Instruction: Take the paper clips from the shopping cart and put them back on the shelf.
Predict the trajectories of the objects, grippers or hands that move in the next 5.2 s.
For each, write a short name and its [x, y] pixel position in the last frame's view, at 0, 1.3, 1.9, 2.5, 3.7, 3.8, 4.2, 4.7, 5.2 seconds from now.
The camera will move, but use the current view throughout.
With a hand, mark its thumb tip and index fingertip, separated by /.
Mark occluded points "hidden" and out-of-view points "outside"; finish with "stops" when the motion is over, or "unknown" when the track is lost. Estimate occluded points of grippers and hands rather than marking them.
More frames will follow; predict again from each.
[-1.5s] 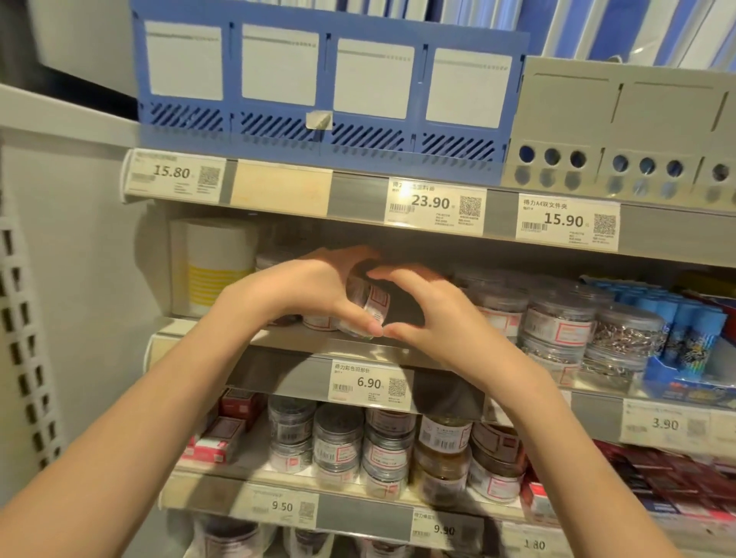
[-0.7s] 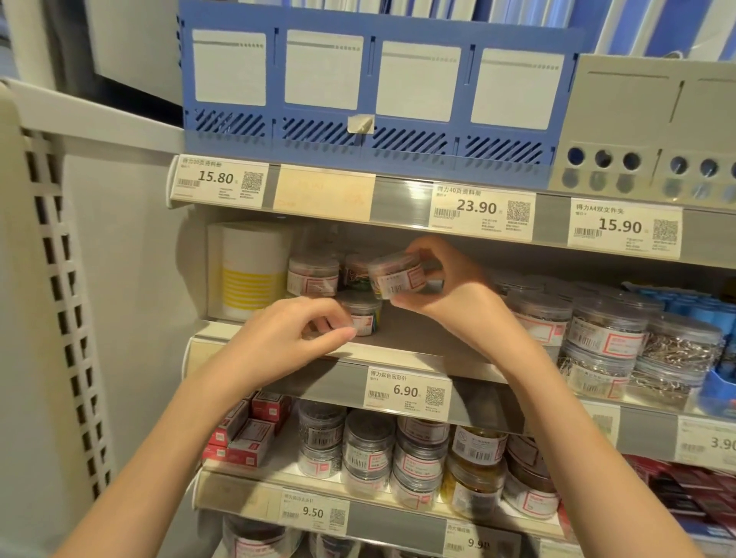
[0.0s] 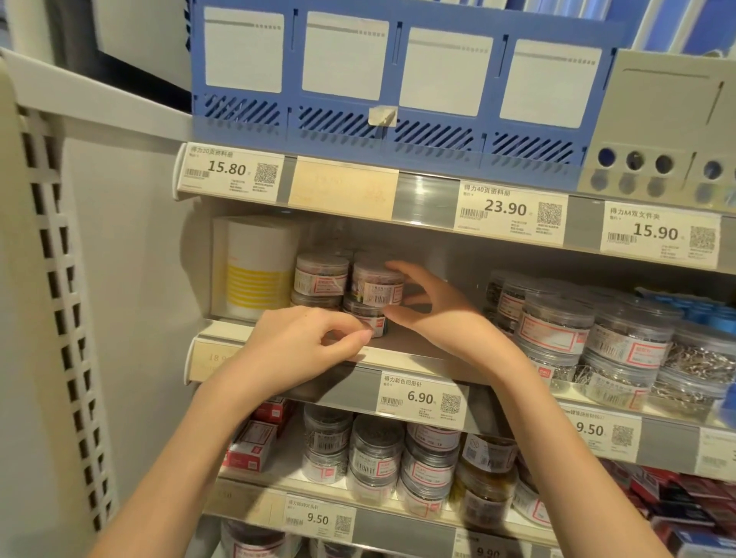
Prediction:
left hand: [372, 327]/[374, 329] [545, 525]/[541, 471] outside outside outside outside outside outside outside
right hand: [381, 305]/[381, 258] outside/[597, 492] outside outside outside outside outside outside outside

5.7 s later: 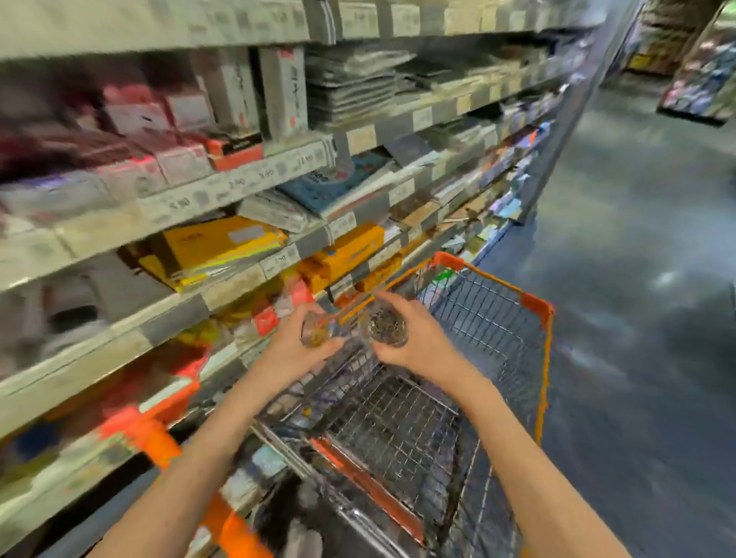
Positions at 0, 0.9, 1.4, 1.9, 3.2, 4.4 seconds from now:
clear tub of colored paper clips: [320, 330] outside hidden hidden hidden hidden
clear tub of silver paper clips: [383, 324] outside hidden hidden hidden hidden
left hand: [345, 341]/[331, 315] outside unknown
right hand: [367, 345]/[371, 292] outside unknown

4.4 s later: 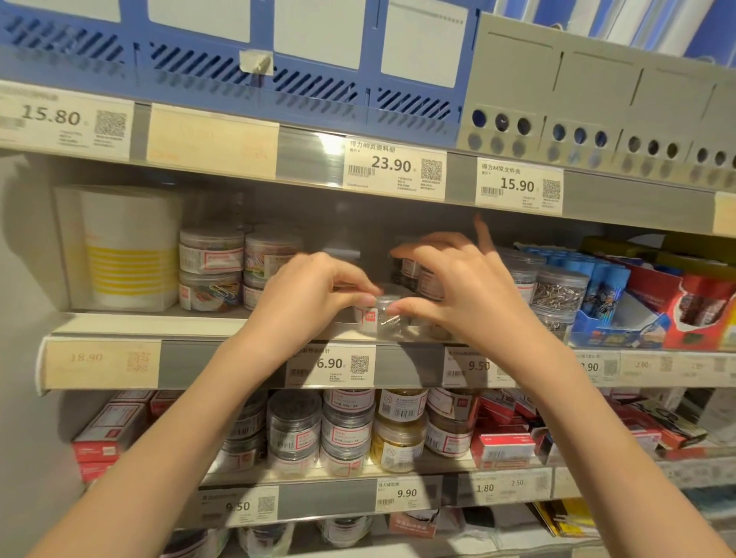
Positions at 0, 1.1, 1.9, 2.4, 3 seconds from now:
clear tub of colored paper clips: hidden [331, 299] [326, 284] [324, 291] [322, 291]
left hand: [378, 300]/[382, 293] [354, 303]/[358, 281] [281, 289]/[277, 297] [286, 288]/[277, 299] [279, 290]/[271, 301]
right hand: [383, 305]/[387, 242] [443, 304]/[452, 258] [307, 312]/[317, 246] [317, 305]/[320, 241] [299, 310]/[299, 247]

